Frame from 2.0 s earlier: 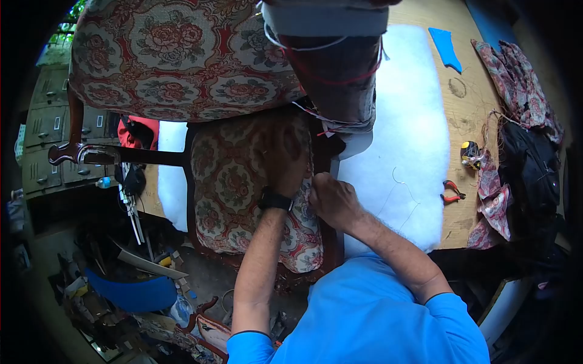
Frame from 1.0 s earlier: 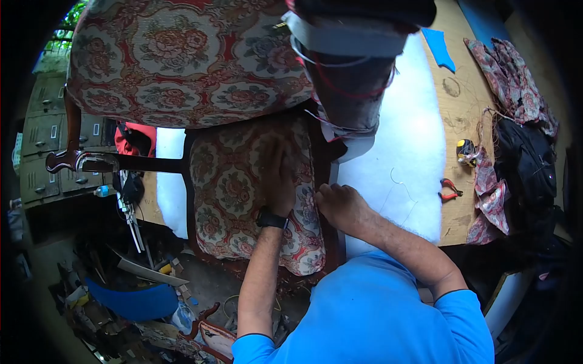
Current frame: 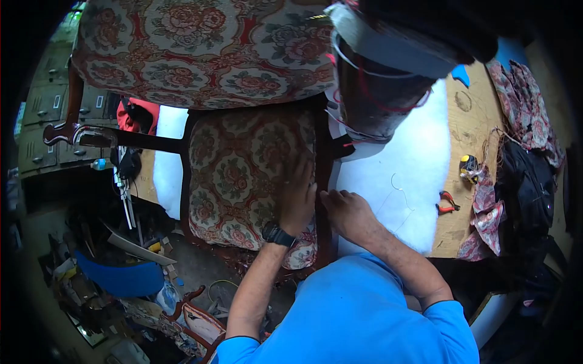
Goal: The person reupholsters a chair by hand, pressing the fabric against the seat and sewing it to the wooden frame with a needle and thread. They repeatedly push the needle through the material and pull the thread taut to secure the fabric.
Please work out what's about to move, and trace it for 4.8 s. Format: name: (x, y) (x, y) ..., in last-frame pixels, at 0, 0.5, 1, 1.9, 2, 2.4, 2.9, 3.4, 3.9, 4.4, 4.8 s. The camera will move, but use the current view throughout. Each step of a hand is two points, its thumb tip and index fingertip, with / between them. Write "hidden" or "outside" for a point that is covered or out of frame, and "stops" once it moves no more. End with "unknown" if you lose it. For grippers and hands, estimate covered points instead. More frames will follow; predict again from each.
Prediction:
curved upholstery needle: (393, 181) (393, 181) (393, 181) (393, 181) (393, 181) (392, 187) (368, 190) (301, 154) (305, 140) (310, 142) hidden
thin sewing thread: (384, 200) (327, 171) (326, 179) (328, 187) (339, 196) (368, 222) (377, 233) (324, 213) (331, 208) (339, 207) (338, 205)
left hand: (312, 182)/(306, 159) (300, 166)/(306, 156) (309, 178)/(301, 168) (305, 169)/(303, 148) (307, 172)/(310, 154) (307, 171)/(302, 154) (302, 168)/(295, 156) (298, 167)/(293, 156) (297, 169)/(286, 145) stops
right hand: (332, 212)/(325, 198) (351, 197)/(347, 182) (347, 200)/(340, 187) (348, 210)/(336, 201) (351, 211)/(347, 203) (391, 187)/(393, 183) (370, 194)/(370, 193) (309, 165)/(308, 162) (309, 144)/(305, 143) (317, 146)/(319, 147) (315, 146)/(320, 148)

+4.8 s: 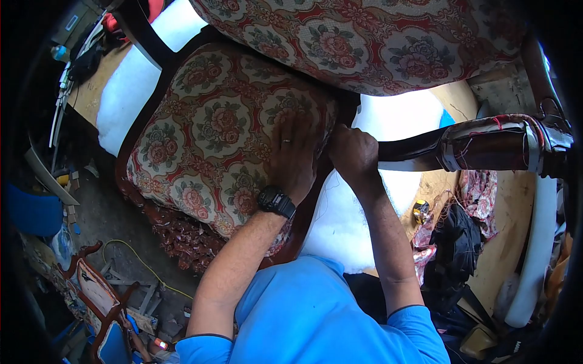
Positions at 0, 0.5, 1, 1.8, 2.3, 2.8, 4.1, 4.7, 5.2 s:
curved upholstery needle: hidden hidden hidden hidden hidden hidden (396, 223) (411, 215) (393, 205)
thin sewing thread: (334, 202) (335, 201) (336, 201) (335, 197) (337, 194) (336, 192) (369, 197) (363, 186) (357, 185)
left hand: (309, 147)/(318, 121) (309, 147)/(318, 123) (312, 147)/(320, 125) (313, 148)/(318, 121) (313, 147)/(319, 121) (317, 150)/(323, 133) (338, 217)/(343, 206) (327, 187)/(335, 177) (329, 176)/(333, 168)
right hand: (337, 137)/(340, 141) (335, 136)/(339, 140) (334, 136)/(335, 137) (337, 134)/(332, 132) (342, 142)/(338, 138) (332, 138)/(332, 140) (396, 218)/(383, 221) (414, 205)/(399, 208) (398, 201)/(380, 198)

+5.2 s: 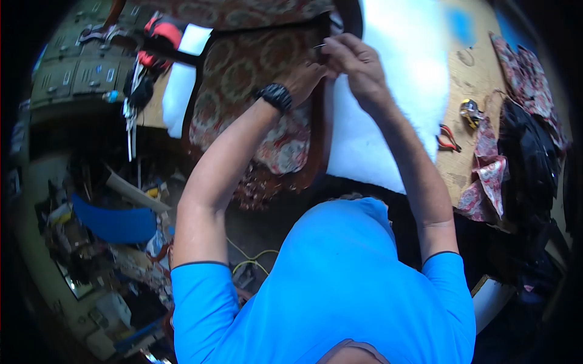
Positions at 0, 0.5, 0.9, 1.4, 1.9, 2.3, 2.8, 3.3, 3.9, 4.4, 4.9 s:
curved upholstery needle: (320, 45) (301, 76) (284, 80) (299, 79) (311, 95) (319, 106) (328, 119) (306, 116) hidden hidden hidden
thin sewing thread: (325, 64) (300, 129) (293, 135) (318, 142) (386, 157) (326, 143) (314, 159) (311, 90) (317, 97) (324, 99) (325, 101)
left hand: (318, 76)/(323, 71) (298, 174)/(295, 173) (291, 172)/(294, 176) (334, 216)/(338, 192) (353, 136)/(349, 132) (306, 167)/(319, 190) (280, 126)/(282, 124) (308, 57)/(294, 56) (308, 60)/(299, 46) (310, 67)/(310, 62) (310, 61)/(311, 55)
right hand: (326, 43)/(319, 51) (305, 70)/(304, 82) (285, 74)/(287, 84) (304, 72)/(302, 84) (543, 268)/(534, 268) (410, 136)/(405, 141) (332, 116)/(333, 117) (317, 131)/(314, 123) (330, 137)/(326, 130) stops

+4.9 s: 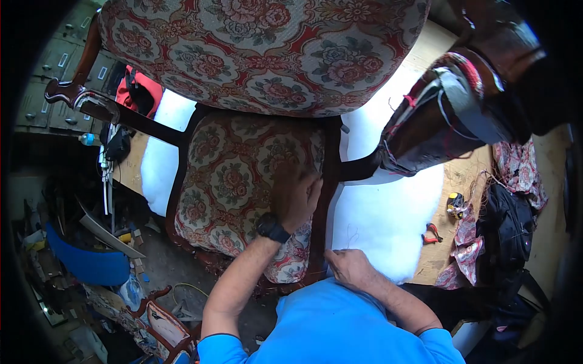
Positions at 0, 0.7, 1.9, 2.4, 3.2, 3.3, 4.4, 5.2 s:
thin sewing thread: (326, 223) (349, 237) (323, 230) (331, 230) stops
left hand: (316, 183)/(317, 174) (315, 178)/(307, 150) (306, 184)/(295, 156) (306, 182)/(295, 157) (306, 180)/(295, 157) (307, 180)/(296, 157) (306, 184)/(293, 157) (305, 188)/(296, 157)
right hand: (333, 265)/(330, 257) (335, 265)/(334, 260) (313, 169)/(313, 165) (324, 171)/(320, 164) (325, 176)/(316, 165) (325, 177)/(316, 165) (322, 177)/(317, 172) (324, 179)/(317, 171)

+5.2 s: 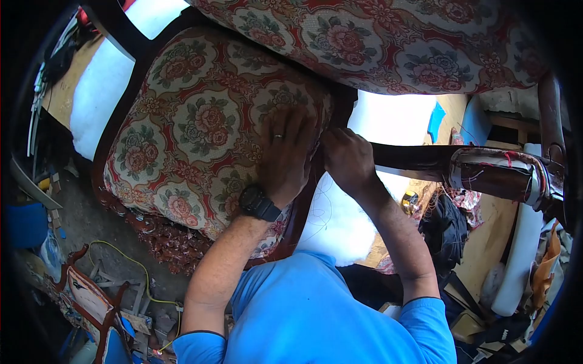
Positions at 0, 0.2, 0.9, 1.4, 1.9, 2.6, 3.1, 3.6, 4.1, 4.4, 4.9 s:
curved upholstery needle: hidden hidden (321, 148) (318, 158) (340, 258) (292, 272) (267, 277) (285, 284) (299, 265) (295, 281) (319, 294)
thin sewing thread: (325, 209) (324, 207) (327, 225) (317, 212) (373, 234) (287, 312) (251, 317) (296, 256) (315, 227) (305, 236) (323, 239)
left hand: (305, 154)/(314, 116) (304, 155)/(315, 118) (305, 159)/(318, 146) (315, 158)/(314, 153) (343, 265)/(338, 254) (269, 343)/(262, 347) (222, 348)/(213, 355) (228, 312)/(228, 312) (318, 150)/(320, 109) (305, 152)/(320, 114) (312, 173)/(321, 148)
right hand: (329, 150)/(324, 139) (330, 144)/(323, 133) (326, 157)/(324, 149) (338, 203)/(344, 188) (335, 274)/(337, 269) (349, 280)/(340, 278) (275, 275)/(268, 275) (292, 285)/(282, 287) (300, 273)/(299, 268) (300, 292)/(301, 290) (325, 293)/(316, 290)

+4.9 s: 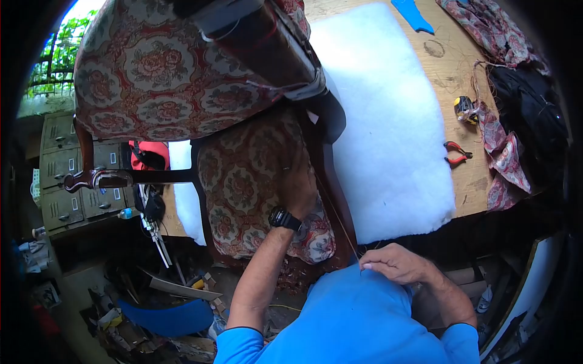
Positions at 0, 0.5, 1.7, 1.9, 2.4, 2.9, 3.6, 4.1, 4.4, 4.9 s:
curved upholstery needle: (361, 270) (375, 268) (395, 242) (395, 241) (395, 232) (446, 183) (466, 165) (300, 150) stops
thin sewing thread: (339, 217) (351, 225) (369, 201) (370, 199) (366, 193) (385, 162) (403, 150) (362, 190) stops
left hand: (311, 170)/(305, 149) (318, 188)/(318, 160) (312, 173)/(279, 143) (302, 167)/(279, 144) stops
right hand: (366, 268)/(360, 267) (378, 267)/(375, 267) (398, 238)/(395, 244) (398, 237)/(396, 243) (399, 228)/(396, 234) (454, 182)/(451, 174) (467, 166)/(468, 158) (303, 149)/(307, 151) stops

